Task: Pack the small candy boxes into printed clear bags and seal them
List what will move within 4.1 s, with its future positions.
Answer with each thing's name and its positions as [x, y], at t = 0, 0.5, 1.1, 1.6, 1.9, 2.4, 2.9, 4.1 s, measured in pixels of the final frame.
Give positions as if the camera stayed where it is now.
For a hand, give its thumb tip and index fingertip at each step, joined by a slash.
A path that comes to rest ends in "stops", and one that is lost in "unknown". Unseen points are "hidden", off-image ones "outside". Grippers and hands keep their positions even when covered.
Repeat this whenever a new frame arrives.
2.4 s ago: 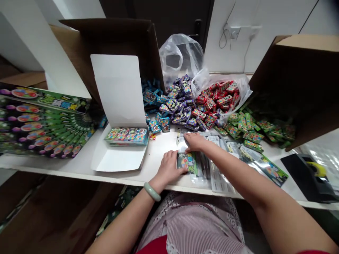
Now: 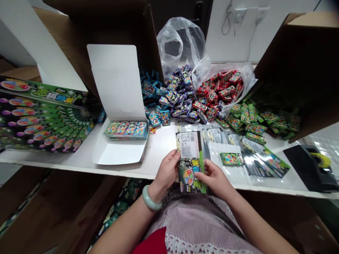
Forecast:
printed clear bag with black and green card: [191, 162] [194, 176] [198, 187] [196, 190] [197, 191] [194, 197] [197, 190] [202, 184]
left hand: [183, 152]/[185, 150] [185, 150]/[179, 137] [183, 154]/[186, 150] [183, 154]/[185, 156] [188, 156]/[188, 156] [184, 164]/[185, 167] [186, 161]/[187, 162] [196, 156]/[195, 155]
right hand: [193, 174]/[195, 169] [201, 183]/[201, 166] [212, 166]/[210, 153] [208, 155]/[207, 146] [206, 159]/[207, 158] [205, 166]/[203, 166] [204, 163]/[203, 163] [212, 152]/[214, 155]

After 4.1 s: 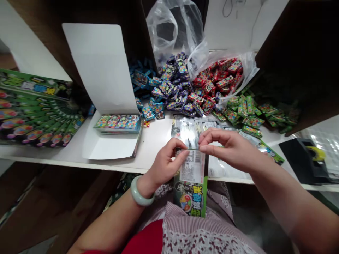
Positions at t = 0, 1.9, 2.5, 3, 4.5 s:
printed clear bag with black and green card: [191, 182] hidden [162, 145] [168, 147] [175, 152]
small green candy box: hidden [249, 123] [190, 147] [204, 144] [204, 150]
right hand: [202, 148]/[205, 151] [254, 124]/[249, 120] [189, 165]/[195, 135] [201, 154]/[203, 135] [207, 161]/[197, 144]

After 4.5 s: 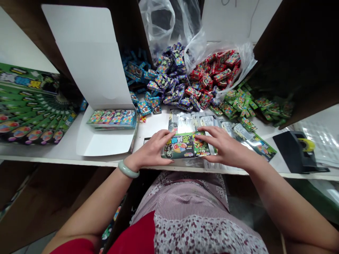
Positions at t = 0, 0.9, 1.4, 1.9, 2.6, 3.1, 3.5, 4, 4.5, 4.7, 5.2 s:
printed clear bag with black and green card: [172, 147] [175, 143] [166, 139] [160, 135] [162, 139] [168, 144] [167, 139] [160, 136] [158, 135] [159, 134] [166, 140]
small red candy box: hidden hidden hidden [212, 92] [189, 134] [194, 144] hidden hidden hidden hidden hidden
small purple candy box: hidden hidden hidden hidden hidden hidden hidden [197, 96] [193, 129] [194, 130] [195, 133]
left hand: [172, 160]/[179, 132] [175, 158]/[180, 129] [167, 149]/[167, 124] [161, 144]/[158, 121] [166, 151]/[164, 126] [169, 156]/[170, 130] [168, 150]/[167, 125] [162, 147]/[160, 123] [162, 146]/[156, 121] [162, 147]/[156, 122] [168, 152]/[167, 126]
right hand: [204, 155]/[194, 138] [198, 157]/[196, 129] [209, 112]/[207, 109] [207, 96]/[208, 94] [192, 125]/[189, 122] [189, 132]/[190, 130] [185, 132]/[183, 137] [197, 101]/[196, 98] [203, 125]/[194, 121] [193, 134]/[195, 116] [200, 145]/[188, 126]

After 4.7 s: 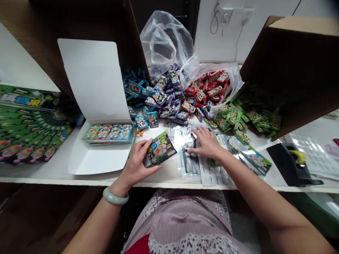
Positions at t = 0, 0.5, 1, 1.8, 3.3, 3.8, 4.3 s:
printed clear bag with black and green card: [156, 151] [163, 157] [165, 159] [164, 158] [146, 157] [139, 146] [147, 145]
small purple candy box: [191, 145] [191, 149] [190, 153] [191, 148] hidden hidden hidden
left hand: [159, 164]/[153, 139] [165, 169]/[164, 143] [167, 173]/[168, 146] [165, 173]/[165, 145] [153, 174]/[137, 142] [147, 159]/[133, 135] [155, 157]/[144, 135]
right hand: [190, 149]/[191, 131] [196, 161]/[184, 142] [197, 162]/[182, 147] [194, 158]/[187, 142] [148, 122]/[147, 119] [181, 130]/[184, 129] [185, 145]/[186, 133]

